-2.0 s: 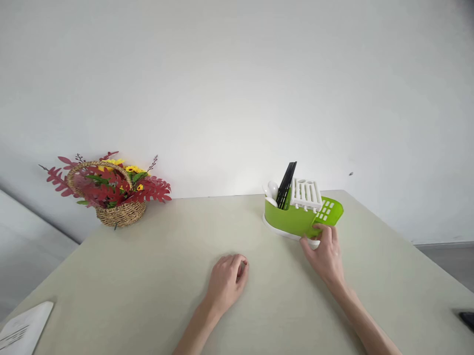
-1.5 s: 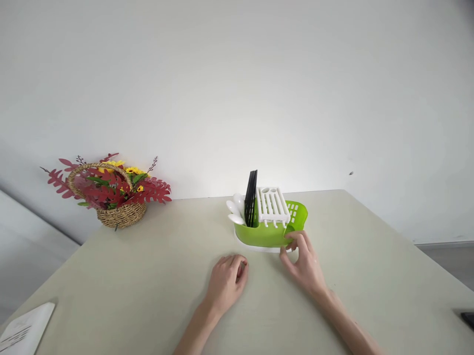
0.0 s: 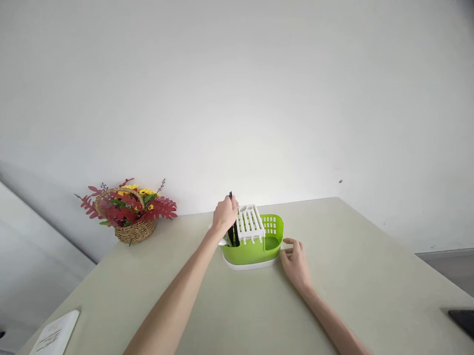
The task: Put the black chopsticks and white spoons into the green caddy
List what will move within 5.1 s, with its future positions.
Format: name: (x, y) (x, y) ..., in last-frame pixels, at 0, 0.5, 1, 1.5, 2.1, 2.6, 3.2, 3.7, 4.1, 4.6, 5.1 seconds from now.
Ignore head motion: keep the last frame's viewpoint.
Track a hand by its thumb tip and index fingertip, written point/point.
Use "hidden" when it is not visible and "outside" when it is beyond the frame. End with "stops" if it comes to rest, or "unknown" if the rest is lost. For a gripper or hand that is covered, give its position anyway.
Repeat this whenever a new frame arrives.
bunch of black chopsticks: (233, 223) (190, 197) (156, 307) (145, 311) (133, 318) stops
bunch of white spoons: (223, 242) (223, 242) (223, 242) (223, 242) (223, 242) (223, 242) (221, 228) (226, 228) (226, 218) (222, 210) (222, 195)
left hand: (237, 196)/(237, 206) (150, 178)/(164, 185) (174, 241)/(171, 255) (172, 256)/(168, 264) (170, 265)/(166, 265) (229, 252)/(213, 225) (230, 225)/(231, 224) (232, 222)/(232, 227) (232, 207)/(230, 222) (220, 188)/(223, 203) (231, 164)/(230, 181)

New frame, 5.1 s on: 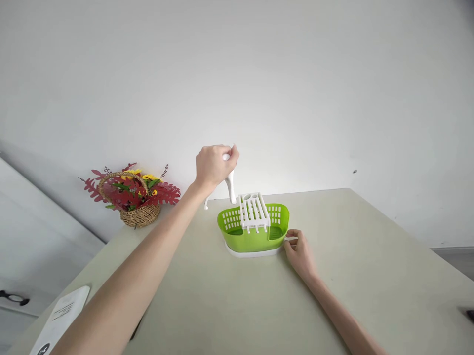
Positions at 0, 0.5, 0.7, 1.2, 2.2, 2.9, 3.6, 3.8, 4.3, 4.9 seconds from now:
green utensil caddy: (254, 231) (254, 231) (254, 231) (254, 231) (254, 231) (254, 231) (240, 221) (216, 215) (187, 218) (185, 215)
bunch of white spoons: (226, 177) (190, 206) (185, 224) (184, 267) (187, 281) (181, 283) stops
left hand: (236, 146)/(234, 165) (202, 176)/(198, 192) (197, 194)/(193, 208) (195, 232)/(192, 243) (197, 243)/(193, 251) (212, 213)/(213, 212) (250, 208)/(254, 193) (218, 202)/(223, 189) (188, 206)/(192, 193) (274, 262)/(278, 255)

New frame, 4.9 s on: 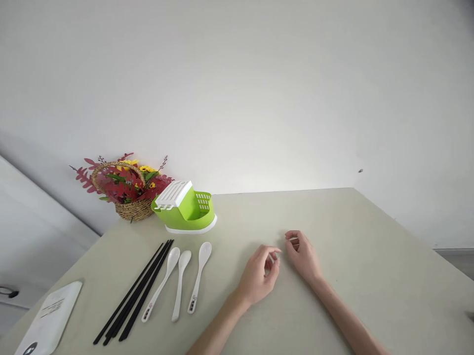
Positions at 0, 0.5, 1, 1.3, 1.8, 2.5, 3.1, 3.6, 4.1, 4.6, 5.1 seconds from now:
bunch of black chopsticks: (139, 291) (139, 291) (139, 291) (139, 291) (139, 291) (139, 291) (139, 291) (139, 291) (145, 282) (145, 282) (140, 280)
left hand: (279, 261)/(283, 254) (279, 260)/(282, 267) (278, 261)/(282, 268) (279, 262)/(282, 269) (278, 262)/(281, 269) (278, 262)/(281, 270) (280, 274)/(284, 278) (168, 281)/(168, 275) (137, 309)/(132, 290) (127, 320)/(130, 308) (114, 323)/(122, 311)

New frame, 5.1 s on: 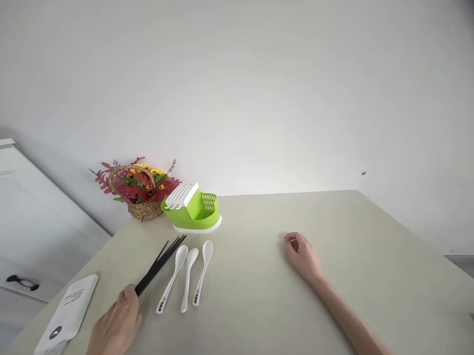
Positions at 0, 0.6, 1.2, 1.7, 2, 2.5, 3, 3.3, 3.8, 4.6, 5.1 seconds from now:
bunch of black chopsticks: (152, 273) (244, 282) (256, 292) stops
bunch of white spoons: (187, 276) (187, 276) (187, 276) (187, 276) (187, 276) (194, 267) (194, 266) (198, 261) (248, 266) (298, 282) (293, 292)
left hand: (130, 309)/(137, 300) (221, 315)/(231, 302) (247, 316)/(239, 281) unknown
right hand: (289, 243)/(286, 242) (290, 242)/(287, 241) (290, 242)/(287, 240) (290, 242)/(287, 241) (290, 242)/(287, 241) (290, 242)/(287, 241) (290, 242)/(287, 241) (290, 242)/(287, 241) (308, 235)/(306, 231) (325, 232)/(321, 230) (324, 233)/(320, 230)

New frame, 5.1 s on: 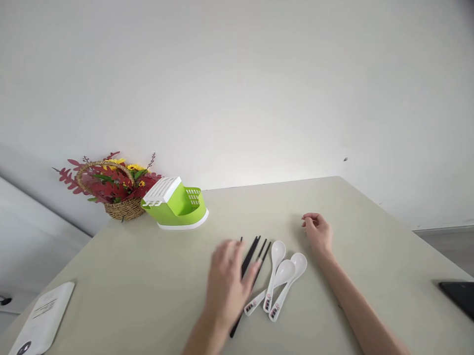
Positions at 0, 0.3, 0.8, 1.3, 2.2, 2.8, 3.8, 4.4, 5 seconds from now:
green utensil caddy: (176, 205) (176, 205) (186, 205) (250, 204) (260, 204) stops
left hand: (254, 262)/(247, 244) (172, 197)/(162, 186) (185, 202)/(178, 190) (257, 203)/(256, 188) (223, 225)/(219, 239) (228, 246)/(220, 255) (231, 252)/(227, 260) stops
right hand: (307, 221)/(303, 218) (305, 221)/(302, 219) (303, 223)/(299, 221) (303, 223)/(298, 221) (302, 222)/(297, 221) (299, 224)/(295, 224) stops

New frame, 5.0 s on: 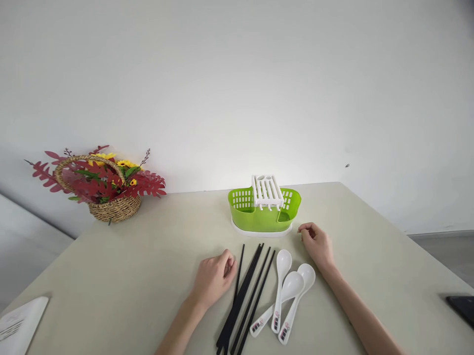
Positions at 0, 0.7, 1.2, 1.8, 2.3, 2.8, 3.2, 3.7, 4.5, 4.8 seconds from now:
pair of black chopsticks: hidden hidden hidden hidden hidden (239, 295) (238, 295) (238, 297) (234, 283) (226, 275)
left hand: (234, 262)/(231, 270) (243, 283)/(239, 277) (243, 287)/(240, 279) (243, 290)/(240, 278) (243, 289)/(241, 279) (243, 287)/(240, 279) (242, 286)/(240, 281) (242, 281)/(236, 286) (242, 274)/(230, 284) (230, 251)/(226, 266)

